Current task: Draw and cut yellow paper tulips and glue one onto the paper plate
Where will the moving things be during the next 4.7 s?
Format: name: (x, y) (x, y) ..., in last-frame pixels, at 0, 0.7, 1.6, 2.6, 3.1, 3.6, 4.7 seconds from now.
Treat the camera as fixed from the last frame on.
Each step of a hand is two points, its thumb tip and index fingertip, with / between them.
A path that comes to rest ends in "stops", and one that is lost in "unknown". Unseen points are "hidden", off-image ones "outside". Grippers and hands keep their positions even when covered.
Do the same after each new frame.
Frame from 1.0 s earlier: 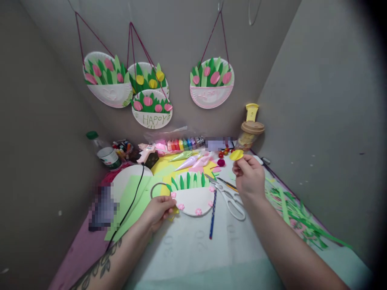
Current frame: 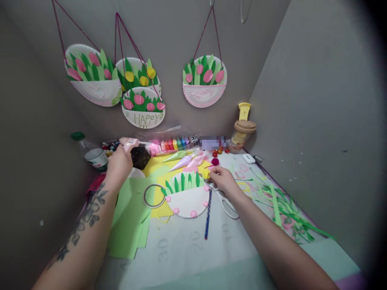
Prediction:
yellow paper tulip: (206, 173) (215, 175) (229, 190) (229, 192) (230, 191) (233, 189) (230, 171)
pink hot glue gun: (129, 145) (187, 186) (214, 224) (214, 225) (213, 224) (212, 223) (181, 184)
left hand: (129, 153)/(126, 149) (179, 200)/(178, 183) (199, 235)/(203, 215) (198, 235)/(203, 218) (197, 234)/(202, 218) (197, 234)/(202, 219) (168, 196)/(168, 175)
right hand: (210, 174)/(212, 176) (212, 175)/(213, 174) (223, 189)/(223, 192) (222, 190)/(222, 193) (224, 188)/(223, 191) (226, 185)/(225, 189) (225, 173)/(225, 172)

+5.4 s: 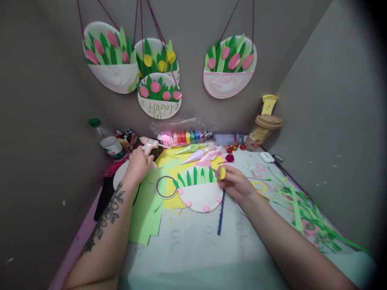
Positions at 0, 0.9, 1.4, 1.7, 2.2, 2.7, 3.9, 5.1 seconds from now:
yellow paper tulip: (222, 173) (186, 177) (186, 178) (186, 178) (186, 171) (186, 172) (186, 178) (186, 179)
left hand: (151, 156)/(145, 148) (167, 185)/(173, 182) (170, 181)/(174, 178) (171, 182)/(176, 179) (176, 179)/(177, 177) (175, 183)/(185, 179) (171, 186)/(178, 187) (173, 185)/(182, 184)
right hand: (221, 174)/(223, 176) (189, 178)/(190, 180) (190, 178)/(191, 180) (190, 178)/(191, 180) (190, 171)/(192, 174) (191, 171)/(193, 174) (191, 178)/(191, 179) (191, 178)/(192, 181)

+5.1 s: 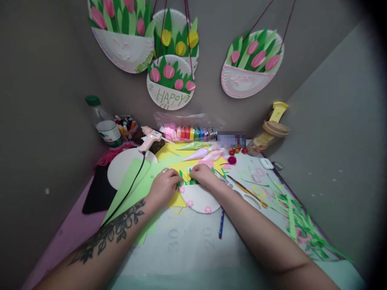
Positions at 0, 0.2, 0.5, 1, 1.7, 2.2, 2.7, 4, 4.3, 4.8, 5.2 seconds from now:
paper plate basket with green leaves and small pink flowers: (201, 193) (201, 193) (201, 193) (201, 193) (201, 193) (200, 190) (204, 186) (225, 167) (225, 167) (225, 161) (219, 157)
yellow paper tulip: (186, 176) (186, 175) (185, 176) (185, 176) (185, 177) (187, 175) (187, 175) (198, 156) (197, 155) (203, 145) (195, 143)
left hand: (173, 181)/(183, 181) (173, 181)/(183, 181) (173, 181)/(182, 181) (178, 183)/(185, 181) (171, 178)/(181, 178) (170, 179)/(178, 178) (184, 188)/(181, 184) (201, 159)/(203, 155) (199, 159)/(200, 158) (210, 167)/(196, 153) (208, 165)/(201, 161)
right hand: (192, 176)/(192, 179) (192, 177)/(192, 179) (192, 177)/(192, 179) (190, 177)/(191, 179) (194, 173)/(190, 173) (213, 169)/(205, 169) (224, 178)/(219, 171) (237, 170)/(244, 154) (237, 170)/(244, 155) (242, 167)/(248, 157) (249, 161)/(243, 160)

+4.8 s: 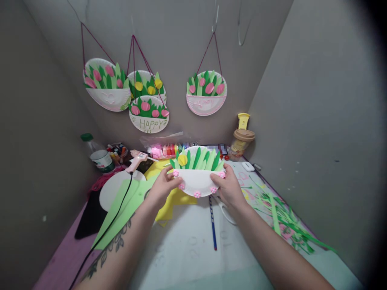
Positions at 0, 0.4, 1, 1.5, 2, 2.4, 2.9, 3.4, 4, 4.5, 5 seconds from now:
paper plate basket with green leaves and small pink flowers: (197, 171) (191, 168) (193, 170) (189, 163) (171, 153) (153, 145) (179, 163) (181, 166) (190, 185) (229, 191) (229, 197)
yellow paper tulip: (183, 160) (175, 159) (177, 161) (172, 157) (153, 150) (135, 146) (163, 160) (167, 163) (173, 177) (209, 183) (215, 190)
white scissors: (224, 210) (224, 210) (224, 210) (224, 210) (224, 210) (219, 198) (250, 196) (259, 201) stops
blue pencil: (213, 223) (213, 223) (213, 223) (213, 223) (213, 223) (213, 223) (213, 223) (219, 213) (236, 187) (280, 180) (263, 200)
yellow-handled paintbrush: (230, 195) (230, 195) (230, 195) (230, 195) (230, 195) (230, 195) (230, 195) (230, 195) (234, 188) hidden hidden
left hand: (184, 177)/(175, 167) (181, 176)/(178, 174) (184, 179)/(177, 176) (183, 178)/(178, 169) (167, 165)/(162, 162) (154, 160)/(148, 157) (175, 174)/(171, 169) (178, 178)/(175, 174) (183, 196)/(181, 190) (216, 202)/(218, 199) (163, 206)/(164, 197)
right hand: (210, 174)/(217, 164) (216, 167)/(215, 167) (213, 169)/(213, 173) (205, 175)/(206, 173) (237, 160)/(238, 156) (228, 213)/(225, 207) (259, 202)/(259, 199) (220, 210)/(216, 206) (239, 195)/(238, 193) (276, 188)/(274, 189) (247, 191)/(250, 190)

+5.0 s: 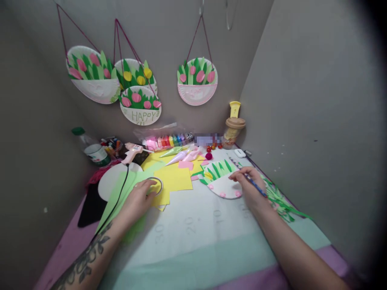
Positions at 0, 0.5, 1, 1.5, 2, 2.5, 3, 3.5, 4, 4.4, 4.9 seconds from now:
blue pencil: (250, 180) (191, 173) (197, 166) (227, 153) (223, 156) (211, 169) (200, 189) (205, 192) (202, 193) stops
yellow paper sheet with notched corner: (174, 179) (162, 180) (157, 169) (188, 153) (188, 166) (175, 181) (175, 183) (178, 181) stops
thin tape roll: (153, 186) (152, 186) (146, 184) (143, 182) stops
left hand: (160, 193)/(160, 185) (155, 195)/(155, 197) (150, 193)/(152, 192) (179, 249)/(189, 222) (156, 185)/(163, 175) (179, 212)/(180, 205) (176, 208)/(179, 204) (176, 213)/(184, 206) stops
right hand: (236, 173)/(239, 173) (186, 181)/(190, 175) (194, 170)/(199, 168) (217, 153)/(226, 153) (214, 158)/(221, 157) (204, 160)/(202, 167) (197, 187)/(196, 193) (191, 190)/(193, 194) (190, 195)/(192, 196) stops

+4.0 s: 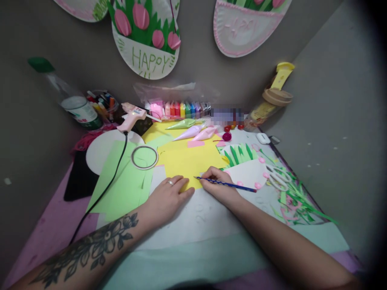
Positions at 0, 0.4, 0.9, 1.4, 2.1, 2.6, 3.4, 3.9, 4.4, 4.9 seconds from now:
right hand: (203, 179)/(205, 181) (202, 179)/(204, 181) (202, 180)/(204, 182) (202, 181)/(203, 183) (203, 184)/(206, 186) (205, 187)/(207, 188) (207, 182)/(211, 183) (202, 180)/(203, 181) stops

